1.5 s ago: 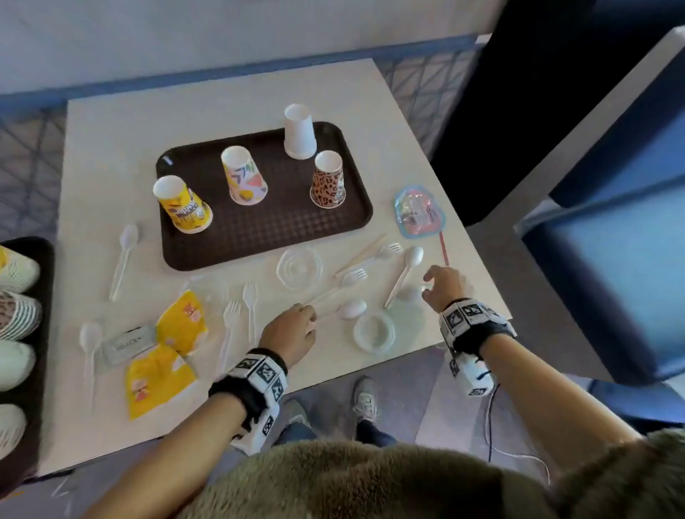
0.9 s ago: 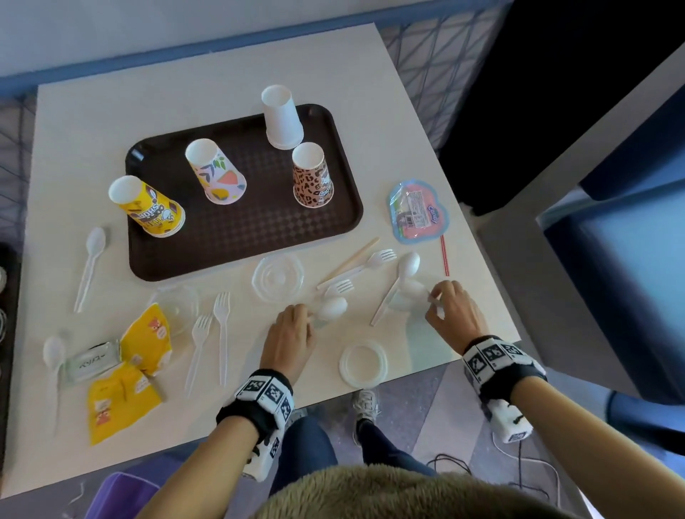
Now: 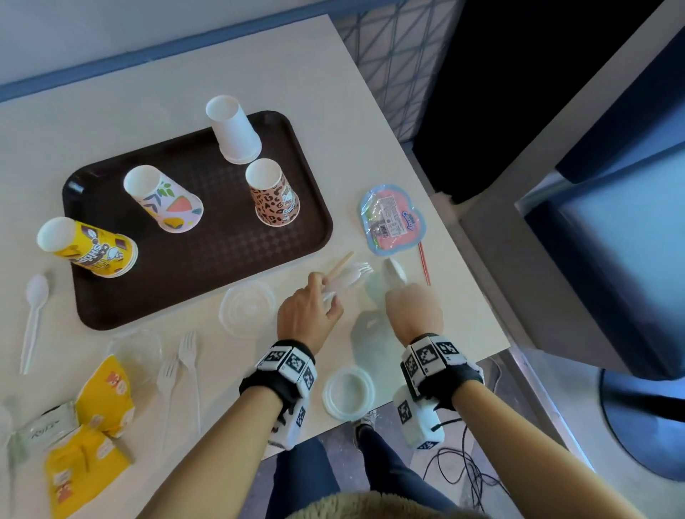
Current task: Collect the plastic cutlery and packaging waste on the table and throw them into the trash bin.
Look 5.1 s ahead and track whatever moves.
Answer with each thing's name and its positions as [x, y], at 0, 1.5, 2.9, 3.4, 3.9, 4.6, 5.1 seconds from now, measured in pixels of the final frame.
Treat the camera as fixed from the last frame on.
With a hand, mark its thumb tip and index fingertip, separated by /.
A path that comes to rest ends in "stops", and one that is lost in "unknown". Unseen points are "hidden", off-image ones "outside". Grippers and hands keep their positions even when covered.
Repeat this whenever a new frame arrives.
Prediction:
bunch of white plastic forks and spoons: [345, 278] [329, 293] [142, 393] outside outside [35, 400] [145, 365]
bunch of white plastic spoons: [394, 274] [433, 258] [189, 337] [38, 315] [23, 301] [171, 314] [351, 360]
wooden stick: [338, 266] [321, 273] hidden hidden hidden hidden hidden
pale green packet: [45, 428] [45, 428] [45, 428] [45, 428] [45, 428] [63, 404] [178, 373]
left hand: [335, 297]/[323, 287] [316, 313]/[308, 296] [157, 412]/[153, 405] outside outside [56, 421]/[47, 394] [169, 384]/[153, 384]
right hand: [394, 295]/[398, 306] [433, 276]/[439, 274] [184, 363]/[194, 364] [32, 341]/[63, 336] [19, 327]/[37, 331] [158, 343]/[175, 342] [349, 418]/[362, 356]

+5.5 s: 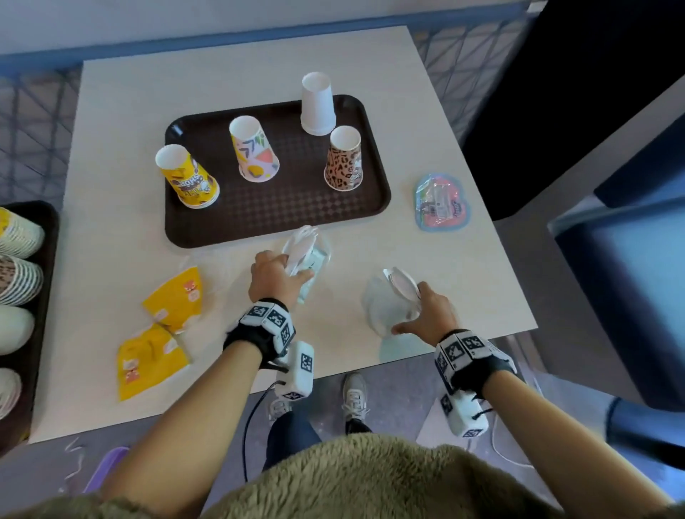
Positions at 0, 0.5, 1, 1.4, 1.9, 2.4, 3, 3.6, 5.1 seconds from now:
bunch of white plastic forks and spoons: [301, 248] [306, 261] [309, 271] [288, 278] [143, 332] [177, 331] [143, 335] [218, 257] outside
bunch of white plastic spoons: [402, 285] [468, 183] [460, 182] [448, 239] [275, 251] [203, 264] [232, 266] [296, 247] outside
pale green packet: [311, 268] [320, 272] [334, 276] [306, 290] [140, 352] [131, 349] [122, 347] hidden hidden
white round plastic lid: [392, 310] [443, 196] [440, 203] hidden hidden hidden hidden hidden hidden
clear round plastic lid: [315, 250] [324, 261] [341, 275] [310, 298] [151, 351] [139, 343] [126, 336] [211, 278] hidden
pink and blue plastic package: [441, 202] [439, 201] [436, 213] [415, 267] [253, 285] [197, 305] [218, 296] [280, 276] outside
crumpled yellow wrapper: [150, 361] [150, 361] [150, 361] [150, 361] [170, 359] [181, 359] [155, 346] [224, 281] hidden
yellow snack wrapper: [175, 299] [175, 299] [175, 299] [175, 299] [175, 299] [158, 306] [181, 287] [248, 265] outside
left hand: [313, 271]/[292, 269] [317, 273]/[297, 263] [333, 277]/[308, 260] [305, 290]/[292, 288] [145, 349]/[129, 368] [148, 357]/[129, 364] [113, 350]/[110, 356] [198, 273]/[182, 280] outside
right hand: [392, 329]/[414, 301] [437, 218]/[461, 206] [434, 214]/[460, 209] [423, 270]/[443, 269] [258, 288]/[277, 289] [179, 303]/[211, 294] [202, 296]/[223, 295] [273, 272]/[279, 275] outside

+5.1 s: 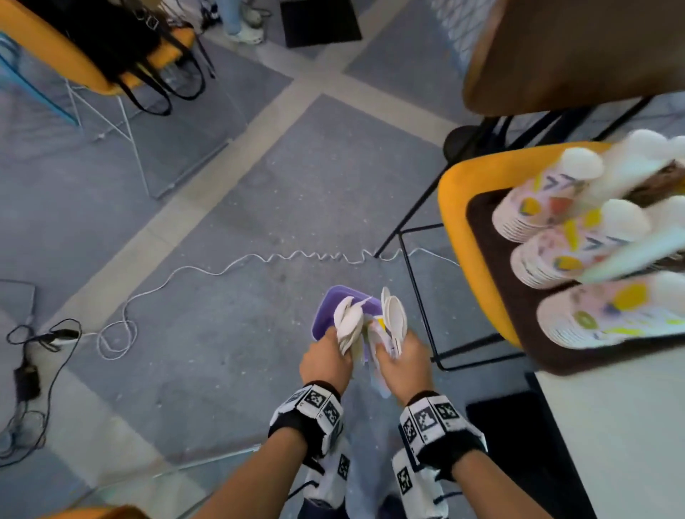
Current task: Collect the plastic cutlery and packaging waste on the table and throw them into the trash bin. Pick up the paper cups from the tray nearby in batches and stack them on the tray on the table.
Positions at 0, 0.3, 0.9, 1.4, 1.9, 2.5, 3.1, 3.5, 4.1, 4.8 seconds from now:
bunch of white plastic spoons: [393, 319] [365, 297] [355, 312] [348, 303] hidden hidden hidden hidden hidden hidden
pink and blue plastic package: [378, 348] [356, 320] [355, 331] [355, 337] [355, 337] hidden hidden hidden hidden hidden
yellow snack wrapper: [380, 321] [360, 308] [363, 320] [365, 327] [365, 327] [365, 327] [365, 327] [365, 327] hidden hidden
pink and yellow patterned cup stack: [610, 310] [610, 310] [610, 310] [610, 310] [610, 310] [610, 310] [607, 310] [592, 315] [598, 313] outside
white paper cup stack: [640, 251] [640, 251] [640, 251] [640, 251] [640, 251] [640, 251] [646, 302] [628, 305] [667, 323] outside
left hand: [349, 344]/[341, 339] [334, 317]/[332, 311] [349, 320]/[341, 318] [344, 315]/[341, 308] [402, 262]/[398, 252] [663, 337]/[632, 273] [661, 341]/[603, 287] [633, 349]/[594, 293] [645, 355]/[588, 296] outside
right hand: [374, 337]/[381, 338] [351, 310]/[356, 312] [348, 319]/[359, 315] [346, 303]/[348, 303] [407, 265]/[402, 279] outside [648, 306]/outside [630, 320]/[673, 294] [668, 337]/outside outside

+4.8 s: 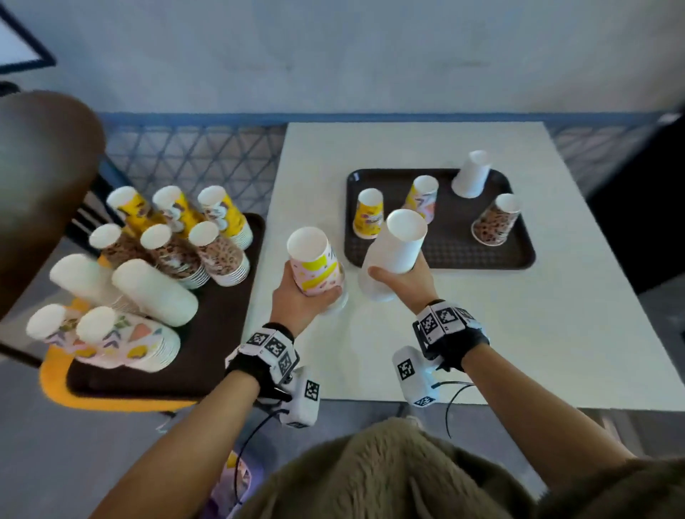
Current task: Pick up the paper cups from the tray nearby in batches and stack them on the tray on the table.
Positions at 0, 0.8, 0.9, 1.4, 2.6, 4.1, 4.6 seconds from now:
pink and yellow patterned cup stack: [316, 266] [421, 156] [419, 156] [422, 188] stops
white paper cup stack: [393, 253] [521, 103] [507, 112] [483, 158] hidden [480, 162] [480, 162]
leopard print cup stack: [219, 254] [219, 254] [219, 254] [219, 254] [213, 245] [217, 279] [318, 230]
yellow cartoon cup stack: [226, 216] [226, 216] [226, 216] [226, 216] [226, 216] [261, 226] [380, 169]
left hand: [338, 290]/[308, 264] [450, 168]/[415, 153] [448, 165]/[413, 151] [448, 189]/[409, 176] [228, 240]/[191, 233] [246, 274]/[206, 277] [340, 241]/[310, 227]
right hand: [363, 273]/[387, 247] [505, 113]/[520, 101] [493, 121]/[511, 106] [485, 150]/[508, 133] [216, 215]/[227, 184] [239, 242]/[253, 217] [359, 181]/[381, 163]

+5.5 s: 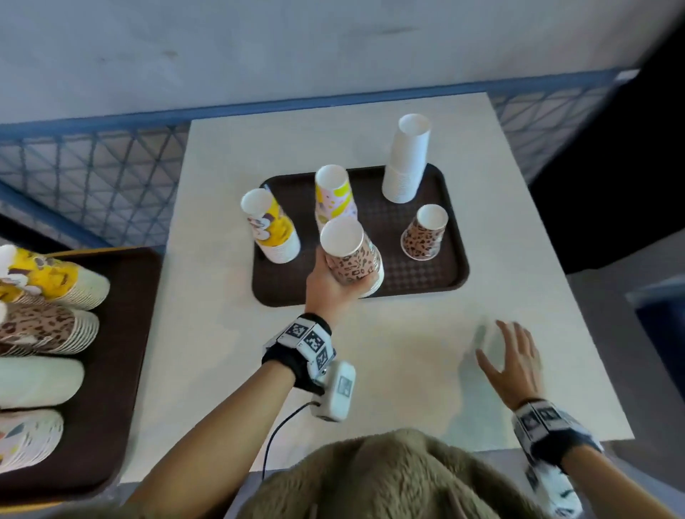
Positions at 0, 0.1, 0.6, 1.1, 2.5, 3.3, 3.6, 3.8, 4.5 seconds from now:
leopard print cup stack: [352, 255] [376, 238] [433, 197] [427, 217] stops
pink floral cup stack: [27, 439] [27, 439] [27, 439] [27, 439] [56, 424] [67, 417] [54, 409] [113, 359] [300, 166]
white paper cup stack: [39, 382] [39, 382] [39, 382] [39, 382] [75, 370] [79, 372] [93, 353] [165, 312] [427, 58]
left hand: [379, 277]/[343, 247] [400, 266]/[362, 237] [459, 214]/[414, 185] [350, 267]/[342, 257] [4, 436]/outside [63, 423]/[16, 436] [52, 420]/[21, 417] [123, 380]/[98, 361] [341, 198]/[298, 174]
right hand: [476, 350]/[493, 328] [490, 361]/[512, 336] [515, 376]/[531, 340] [449, 356]/[447, 353] [16, 412]/[33, 361] [43, 412]/[59, 355] [65, 396]/[79, 343] [141, 355]/[156, 304] [384, 110]/[408, 74]

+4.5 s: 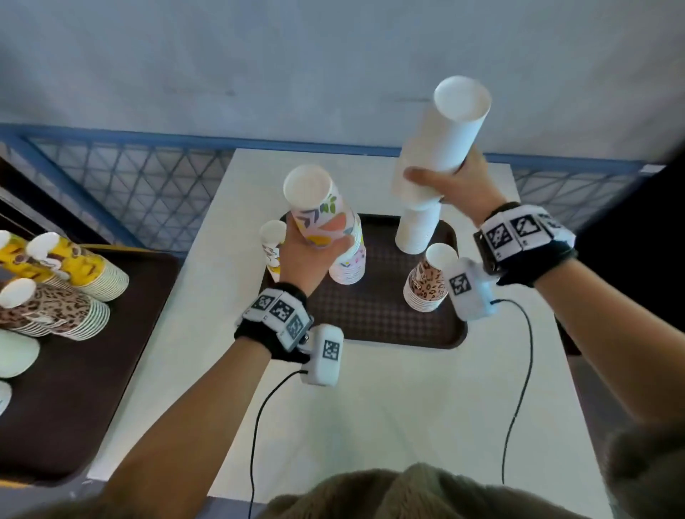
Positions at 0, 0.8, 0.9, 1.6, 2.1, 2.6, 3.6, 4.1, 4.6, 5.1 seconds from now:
pink floral cup stack: [319, 208] [341, 204] [347, 215] stops
white paper cup stack: [441, 139] [446, 166] [432, 178] stops
leopard print cup stack: [56, 309] [56, 309] [56, 309] [56, 309] [60, 305] [79, 309] [87, 370] [127, 330] [238, 314] [244, 309]
yellow cartoon cup stack: [79, 266] [79, 266] [79, 266] [79, 266] [79, 266] [76, 269] [106, 320] [158, 279] [268, 196] [272, 221]
left hand: [349, 244]/[314, 215] [369, 223]/[327, 206] [369, 229]/[318, 211] [207, 249]/[197, 240] [21, 302]/outside [43, 298]/[23, 287] [72, 365]/[31, 363] [123, 339]/[87, 325] [240, 334]/[211, 308] [251, 329]/[224, 299]
right hand: [396, 176]/[426, 147] [421, 179]/[451, 159] [423, 182]/[459, 160] [211, 172]/[212, 169] [31, 247]/[60, 218] [36, 273]/[58, 240] [77, 345]/[105, 305] [123, 315]/[154, 278] [238, 230]/[274, 201] [272, 261]/[302, 227]

